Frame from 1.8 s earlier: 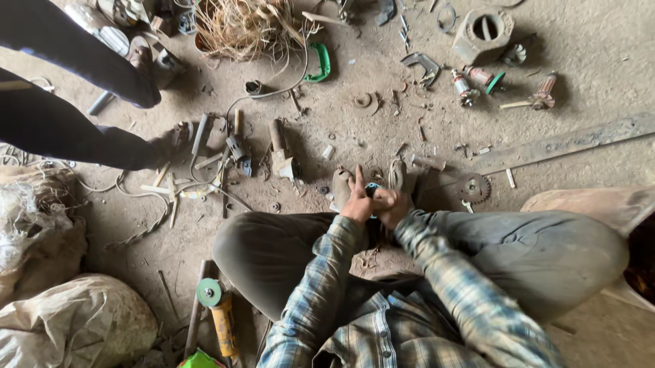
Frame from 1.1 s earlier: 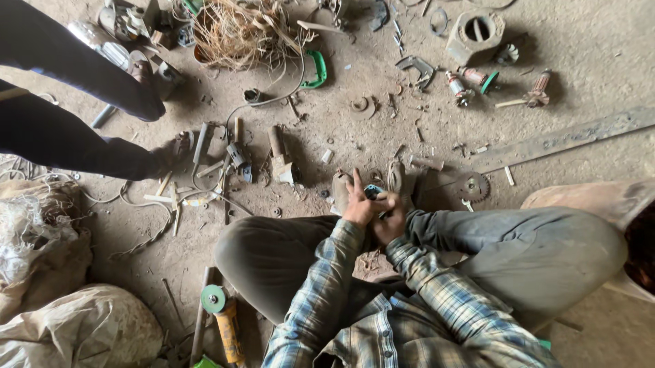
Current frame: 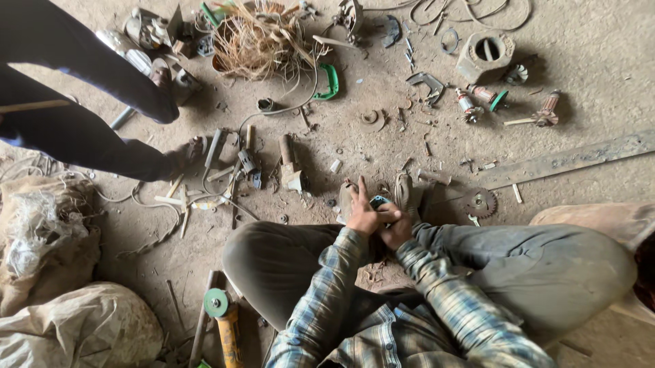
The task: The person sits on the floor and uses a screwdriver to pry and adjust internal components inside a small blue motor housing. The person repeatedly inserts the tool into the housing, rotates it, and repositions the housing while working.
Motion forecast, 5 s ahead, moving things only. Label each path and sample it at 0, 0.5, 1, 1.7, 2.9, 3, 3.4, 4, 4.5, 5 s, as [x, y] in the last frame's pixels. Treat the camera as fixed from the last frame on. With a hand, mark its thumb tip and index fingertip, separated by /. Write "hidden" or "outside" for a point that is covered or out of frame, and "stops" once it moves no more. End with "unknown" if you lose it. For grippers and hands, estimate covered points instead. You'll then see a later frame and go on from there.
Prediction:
blue motor housing: [379, 204] [366, 211] [359, 213] [375, 213] [382, 223] [386, 218] [374, 216] stops
green-handled screwdriver: hidden hidden hidden hidden hidden hidden [401, 218] [384, 226] [394, 229] hidden
left hand: [398, 218]/[353, 178] [389, 202]/[377, 190] [380, 197]/[376, 188] [355, 197]/[355, 189] [371, 208]/[368, 201] [379, 211]/[380, 202] [404, 234]/[407, 216] [399, 232]/[396, 222] [403, 231]/[398, 220] [396, 233]/[398, 221]
right hand: [378, 217]/[380, 213] [399, 221]/[403, 215] [415, 207]/[421, 216] [419, 241]/[423, 241] [406, 243]/[410, 242] [396, 227]/[392, 220] [409, 203]/[409, 198] [383, 204]/[381, 208] [412, 199]/[406, 207] [383, 215]/[391, 212]

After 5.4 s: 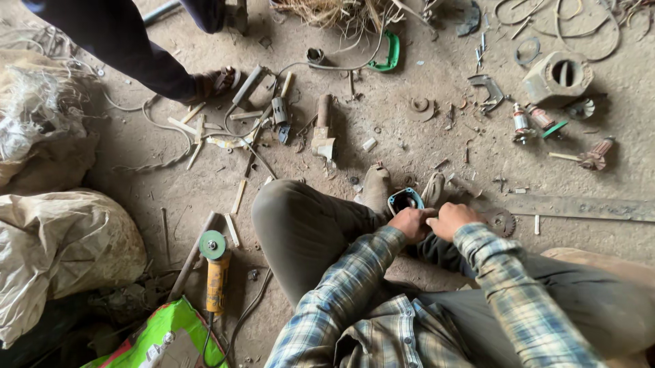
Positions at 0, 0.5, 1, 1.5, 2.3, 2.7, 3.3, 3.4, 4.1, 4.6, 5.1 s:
left hand: [430, 226]/[435, 213] [429, 218]/[429, 210] [427, 215]/[428, 203] [429, 226]/[428, 215] [425, 224]/[432, 212] [421, 224]/[426, 218] [426, 218]/[428, 204] [424, 215]/[425, 202] [416, 218]/[417, 206] [413, 219]/[414, 211] [413, 216]/[416, 203]
right hand: [428, 221]/[443, 219] [436, 219]/[438, 215] [443, 202]/[443, 199] [429, 202]/[425, 207] [429, 215]/[435, 208] [437, 207]/[430, 215] [441, 197]/[439, 197] [435, 192]/[432, 195] [421, 192]/[418, 197] [433, 193]/[423, 202] [425, 194]/[423, 195]

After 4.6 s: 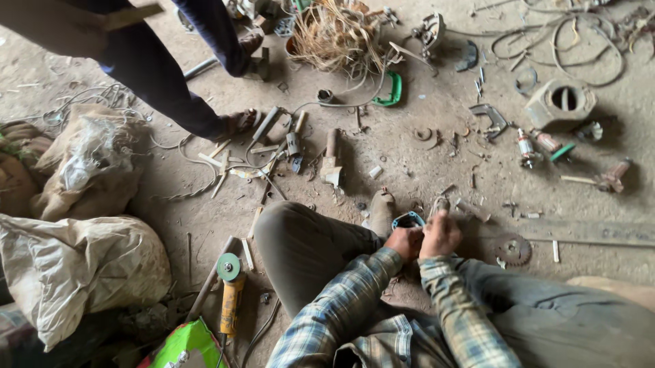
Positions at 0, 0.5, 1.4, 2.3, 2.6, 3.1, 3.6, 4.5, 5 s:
blue motor housing: [407, 223] [407, 219] [409, 216] [412, 215] [417, 216] [422, 217] stops
left hand: [427, 240]/[428, 232] [426, 237]/[429, 223] [428, 236]/[429, 226] [424, 239]/[427, 231] [428, 236]/[437, 223] [427, 237]/[433, 220] [424, 232]/[423, 217] [426, 236]/[430, 225] [428, 237]/[435, 221]
right hand: [440, 212]/[432, 221] [431, 212]/[431, 214] [428, 210]/[426, 222] [420, 219]/[434, 208] [426, 220]/[446, 225] [429, 232]/[432, 233] [425, 237]/[428, 236] [425, 228]/[433, 233] [425, 224]/[429, 228]

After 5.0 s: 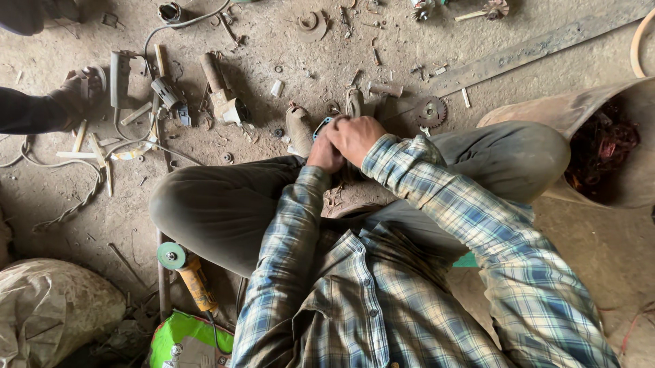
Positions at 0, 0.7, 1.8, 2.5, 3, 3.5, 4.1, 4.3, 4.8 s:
blue motor housing: [325, 128] [337, 136] [350, 138] [392, 148] [392, 148] [347, 137] [341, 132] [328, 125] [338, 104]
green-handled screwdriver: hidden [367, 127] [429, 110] [633, 123] hidden hidden hidden hidden hidden
left hand: [346, 144]/[345, 125] [332, 139]/[334, 131] [331, 120]/[330, 124] [277, 171]/[274, 153] [242, 219]/[216, 200] [361, 132]/[318, 95] [359, 145]/[314, 116] [348, 133]/[314, 120] [305, 135]/[310, 87]
right hand: [334, 133]/[341, 135] [387, 117]/[383, 127] [439, 112]/[432, 107] [643, 152]/outside [499, 179]/[498, 173] [543, 161]/[543, 158] [364, 87]/[365, 74] [370, 84]/[381, 61] [357, 98]/[372, 63]

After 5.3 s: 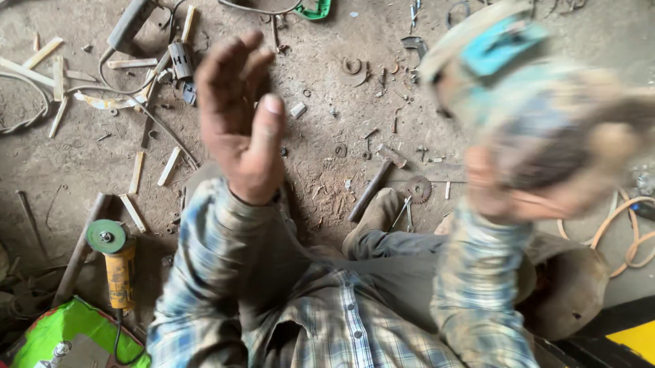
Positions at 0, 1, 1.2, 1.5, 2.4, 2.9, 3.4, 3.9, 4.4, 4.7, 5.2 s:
blue motor housing: [522, 102] [373, 66] [323, 113] [300, 139] [399, 108] [468, 147] [463, 150] [449, 146] [448, 171] [431, 165] [436, 124]
left hand: [275, 98]/[238, 48] [221, 105]/[194, 55] [221, 101]/[194, 54] [211, 97]/[183, 54] [291, 69]/[277, 29] [431, 174]/[438, 153] [416, 146]/[428, 133] [442, 194]/[450, 102] [436, 197]/[452, 130] [397, 178]/[419, 98] [283, 140]/[260, 101]
right hand: [453, 154]/[531, 132] [346, 99]/[391, 58] [306, 125]/[323, 94] [306, 137]/[315, 107] [437, 113]/[423, 83] [511, 173]/[512, 113] [515, 177]/[514, 121] [493, 153]/[463, 121] [483, 153]/[451, 122] [500, 167]/[476, 122] [421, 158]/[479, 125]

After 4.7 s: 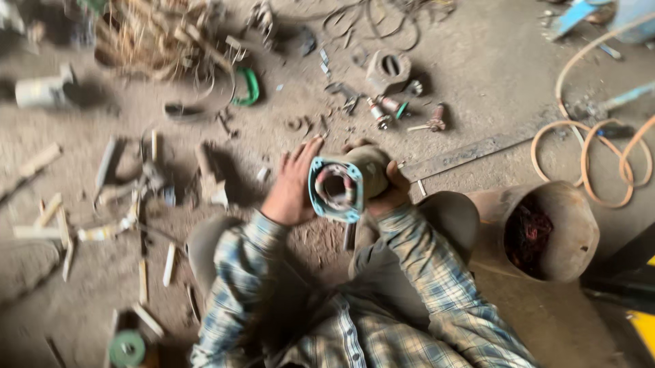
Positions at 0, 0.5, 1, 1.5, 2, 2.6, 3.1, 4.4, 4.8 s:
blue motor housing: [346, 184] [315, 153] [309, 186] [280, 126] [308, 193] [334, 181] [330, 219] [336, 261] [349, 253]
green-handled screwdriver: hidden hidden hidden hidden hidden hidden hidden [379, 255] [468, 248]
left hand: [326, 204]/[315, 140] [208, 207]/[181, 186] [191, 230]/[167, 204] [195, 225]/[174, 198] [196, 214]/[175, 195] [288, 243]/[229, 165] [347, 255]/[301, 195] [349, 288]/[311, 241] [352, 275]/[326, 229]
right hand: [386, 166]/[362, 141] [322, 182]/[343, 144] [310, 197]/[307, 169] [288, 153]/[281, 132] [301, 203]/[301, 176] [360, 171]/[336, 158] [368, 244]/[354, 214] [379, 257]/[383, 256] [465, 253]/[464, 242]

